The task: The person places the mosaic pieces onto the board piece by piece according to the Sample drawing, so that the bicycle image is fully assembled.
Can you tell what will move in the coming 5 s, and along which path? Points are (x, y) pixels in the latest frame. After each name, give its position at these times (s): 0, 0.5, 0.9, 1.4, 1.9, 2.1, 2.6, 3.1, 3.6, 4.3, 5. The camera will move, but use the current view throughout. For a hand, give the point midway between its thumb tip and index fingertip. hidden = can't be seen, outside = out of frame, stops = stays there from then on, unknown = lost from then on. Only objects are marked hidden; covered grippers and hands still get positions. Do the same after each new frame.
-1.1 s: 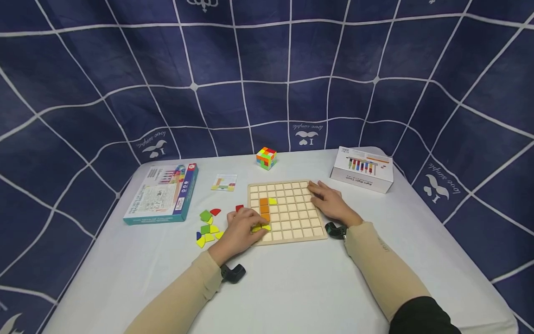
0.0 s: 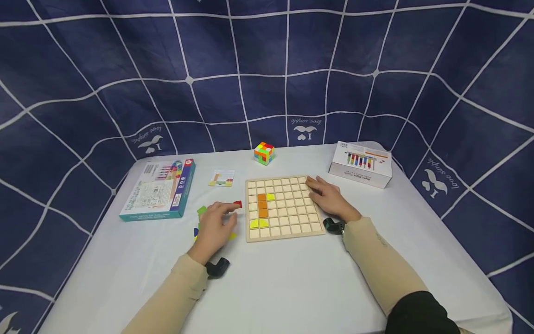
yellow quarter-circle tile: (233, 236) (231, 235) (229, 234) (233, 233) (240, 235) (240, 236) (250, 235) (257, 235) stops
left hand: (234, 215) (227, 238) (233, 237) (234, 237) (236, 241) (236, 241) (245, 242) (251, 245) (250, 243) (251, 242) (216, 225)

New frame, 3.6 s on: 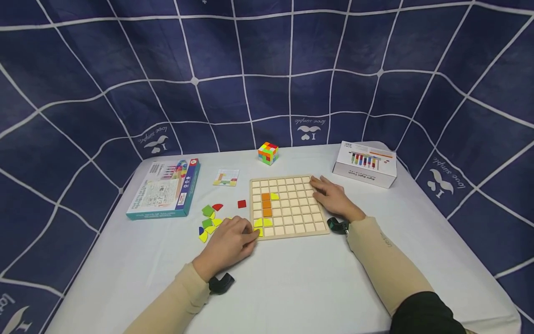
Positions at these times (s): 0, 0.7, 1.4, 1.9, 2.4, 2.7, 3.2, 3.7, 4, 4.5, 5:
yellow quarter-circle tile: (229, 220) (229, 220) (229, 221) (237, 225) (239, 227) (240, 229) (252, 229) (271, 232) stops
left hand: (254, 242) (255, 241) (220, 224) (231, 229) (234, 231) (236, 233) (248, 236) (267, 237) stops

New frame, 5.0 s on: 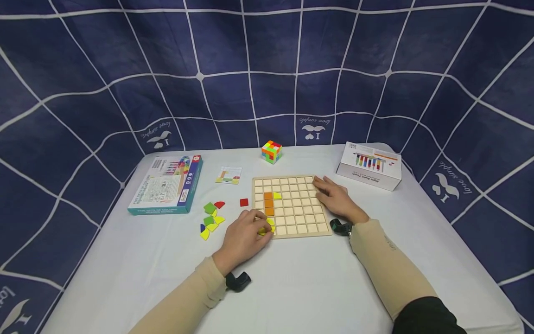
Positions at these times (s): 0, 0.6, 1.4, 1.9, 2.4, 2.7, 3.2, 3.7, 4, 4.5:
green square tile: (210, 209) (210, 209) (211, 208) (243, 213) (279, 222) stops
left hand: (266, 234) (204, 211) (206, 210) (238, 217) (275, 225) (277, 225) (278, 224) (227, 201) (199, 208) (203, 211)

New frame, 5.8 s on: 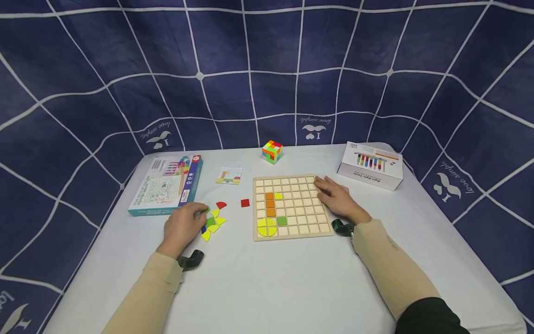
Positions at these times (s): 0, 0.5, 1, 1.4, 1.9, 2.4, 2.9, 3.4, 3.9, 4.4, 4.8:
green square tile: (204, 212) (204, 211) (218, 215) (240, 216) (285, 221) (294, 221) stops
left hand: (200, 214) (198, 216) (213, 218) (235, 220) (281, 225) (292, 225) (290, 224) (213, 218) (205, 227) (206, 226) (204, 221)

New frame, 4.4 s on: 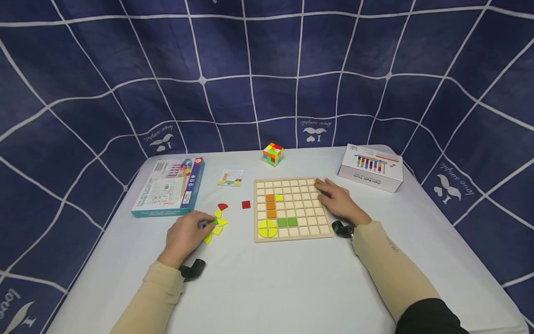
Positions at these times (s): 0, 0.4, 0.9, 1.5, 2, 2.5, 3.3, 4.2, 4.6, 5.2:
green square tile: (213, 223) (210, 217) (265, 226) (304, 221) stops
left hand: (207, 227) (205, 222) (262, 232) (302, 224) (302, 225) (244, 214) (200, 233) (196, 234) (195, 234) (198, 229)

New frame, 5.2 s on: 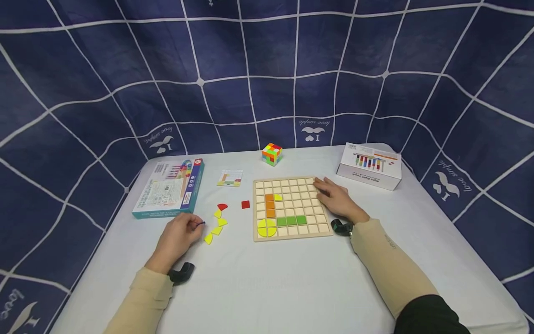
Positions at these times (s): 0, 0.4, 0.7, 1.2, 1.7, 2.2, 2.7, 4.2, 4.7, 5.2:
blue semicircle tile: (202, 224) (272, 234) (293, 230) stops
red quarter-circle tile: (222, 207) (222, 207) (222, 207) (222, 207) (222, 207) (222, 207) (223, 207) (235, 209) (236, 209) (289, 215)
left hand: (199, 229) (267, 238) (289, 234) (293, 234) (292, 231) (238, 200) (222, 209) (232, 212) (234, 211) (288, 218)

